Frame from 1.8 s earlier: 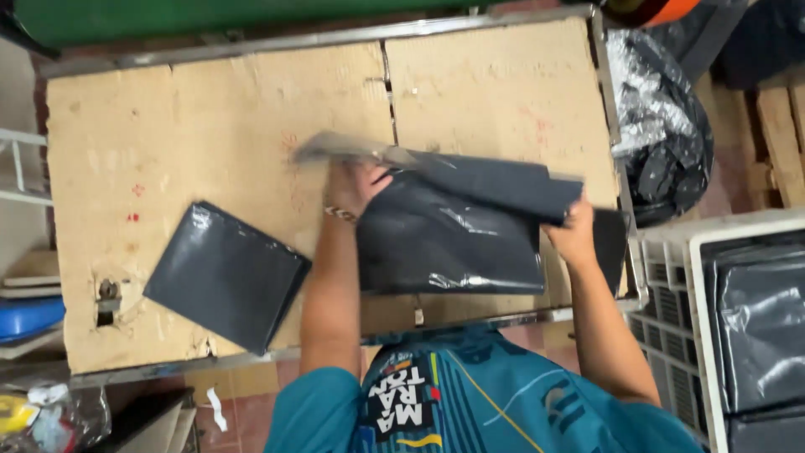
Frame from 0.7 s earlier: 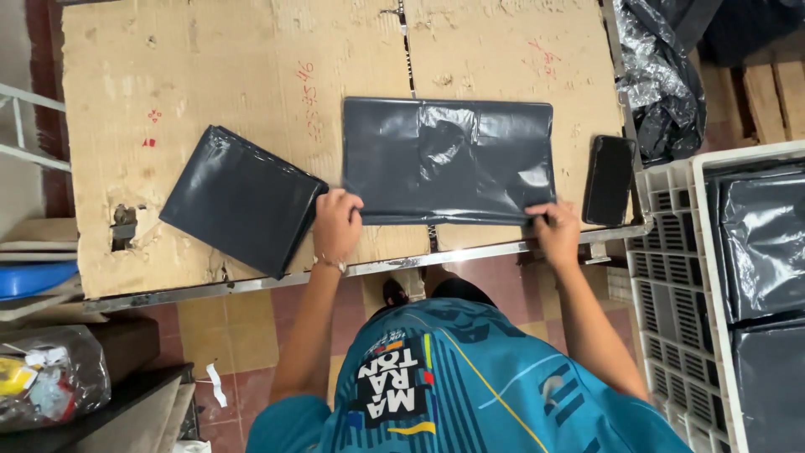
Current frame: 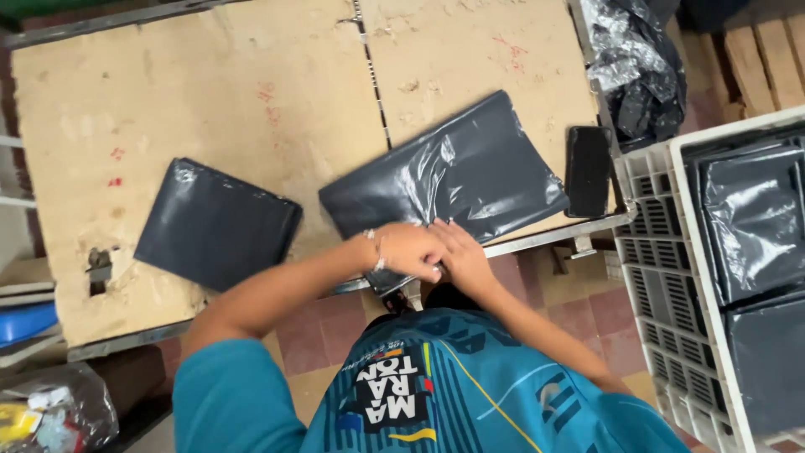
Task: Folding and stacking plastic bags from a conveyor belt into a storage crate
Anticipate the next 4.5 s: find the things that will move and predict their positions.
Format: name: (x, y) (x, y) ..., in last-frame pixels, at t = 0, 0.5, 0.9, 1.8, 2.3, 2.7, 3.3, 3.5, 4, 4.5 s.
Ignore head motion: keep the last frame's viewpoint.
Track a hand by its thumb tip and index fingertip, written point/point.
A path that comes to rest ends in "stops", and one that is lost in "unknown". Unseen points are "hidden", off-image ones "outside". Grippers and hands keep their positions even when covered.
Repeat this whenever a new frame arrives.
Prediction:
black plastic bag bundle: (447, 186) (509, 141) (500, 137) (121, 259) (168, 251) (263, 285) outside outside outside outside
black plastic bag bundle: (218, 226) (218, 226) (218, 226) (218, 226) (228, 238) (265, 268) (782, 341) outside outside outside
left hand: (435, 276)/(423, 259) (451, 116)/(437, 135) (461, 132)/(447, 119) (148, 215)/(128, 216) (190, 204)/(173, 196) (194, 273)/(195, 253) (753, 256)/(755, 235) outside outside outside
right hand: (432, 258)/(425, 234) (517, 219)/(509, 224) (514, 216)/(499, 213) (240, 244)/(243, 240) (257, 252)/(274, 241) (315, 268)/(313, 251) outside outside outside outside

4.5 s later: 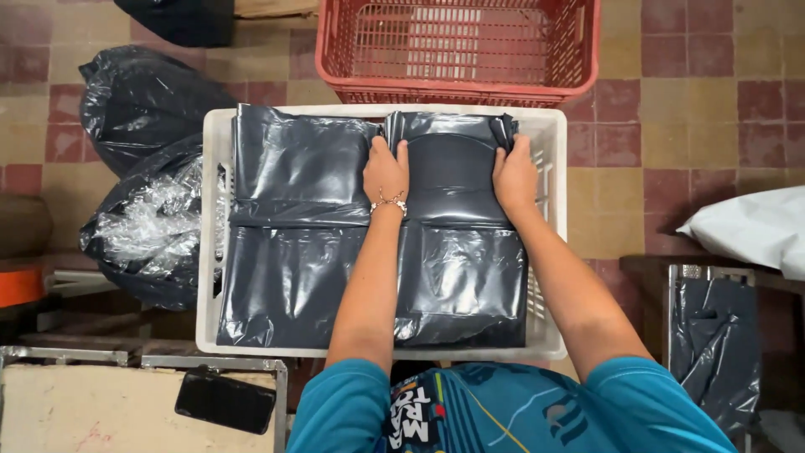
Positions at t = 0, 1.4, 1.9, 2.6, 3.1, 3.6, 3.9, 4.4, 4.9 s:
black plastic bag bundle: (450, 167) outside hidden hidden hidden hidden hidden hidden hidden
left hand: (404, 142)/(387, 151) outside outside outside outside outside outside outside outside
right hand: (502, 149)/(514, 141) outside outside outside outside outside outside outside outside

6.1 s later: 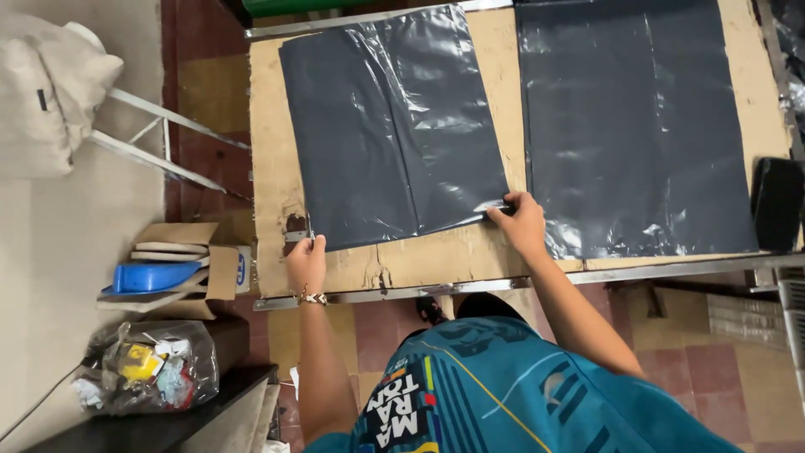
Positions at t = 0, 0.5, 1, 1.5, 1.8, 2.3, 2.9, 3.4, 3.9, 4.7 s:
black plastic bag bundle: (392, 128) (392, 133) (391, 132) (393, 137) (400, 138) (401, 137) (408, 202) (408, 208) (412, 204) (412, 214)
left hand: (319, 241)/(323, 253) (327, 240)/(322, 257) (326, 241)/(319, 250) (334, 247)/(311, 236) (424, 161)/(406, 130) (330, 123)/(373, 125) (324, 178)/(301, 169) (397, 201)/(364, 168) (373, 286)/(360, 279) (362, 210)/(350, 208)
right hand: (489, 211)/(506, 200) (491, 205)/(502, 203) (496, 210)/(512, 199) (505, 195)/(519, 173) (452, 66)/(457, 20) (446, 63)/(450, 57) (486, 236)/(481, 208) (419, 183)/(431, 139) (394, 291)/(384, 249) (534, 224)/(528, 222)

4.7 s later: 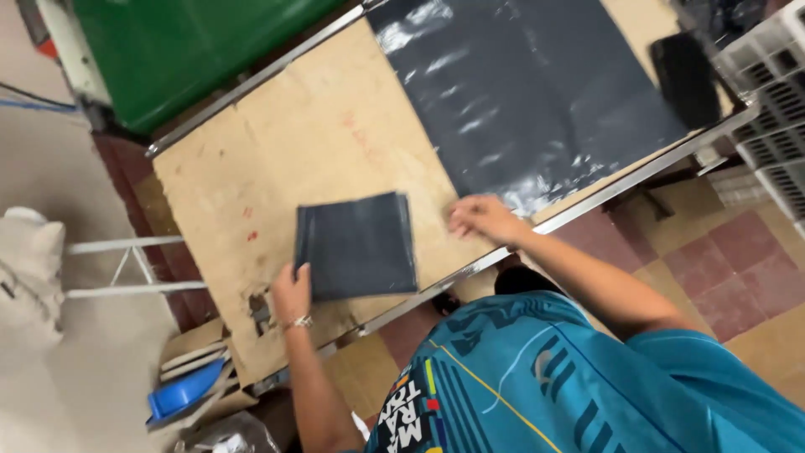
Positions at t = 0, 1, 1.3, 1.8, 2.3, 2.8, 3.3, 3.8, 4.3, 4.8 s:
black plastic bag bundle: (356, 245) (341, 255) stops
black plastic bag bundle: (522, 88) (510, 62) (522, 67) (526, 126) (471, 124) (475, 107) (491, 119) (496, 157) (507, 148) (553, 137)
left hand: (306, 264)/(296, 267) (494, 160)/(499, 152) (495, 176)/(489, 166) (485, 197)/(482, 185) (379, 104)/(370, 115) (491, 72)/(478, 70) (399, 86)/(450, 75) (412, 157)/(397, 155) (511, 235)/(496, 233) (494, 103)/(492, 125)
right hand: (455, 211)/(451, 210) (634, 68)/(643, 18) (719, 41)/(700, 14) (765, 41)/(754, 35) (513, 6)/outside (507, 2)/outside outside (623, 132)/(612, 126) (524, 230)/(507, 186) (604, 169)/(590, 178)

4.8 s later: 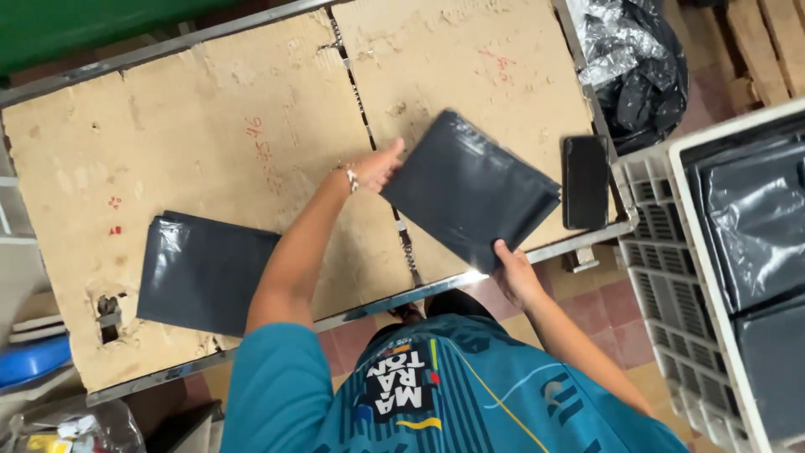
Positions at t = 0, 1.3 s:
black plastic bag bundle: (470, 189) (192, 279)
left hand: (409, 152)/(408, 169) (132, 280)/(111, 286)
right hand: (497, 243)/(485, 246) (255, 288)/(260, 276)

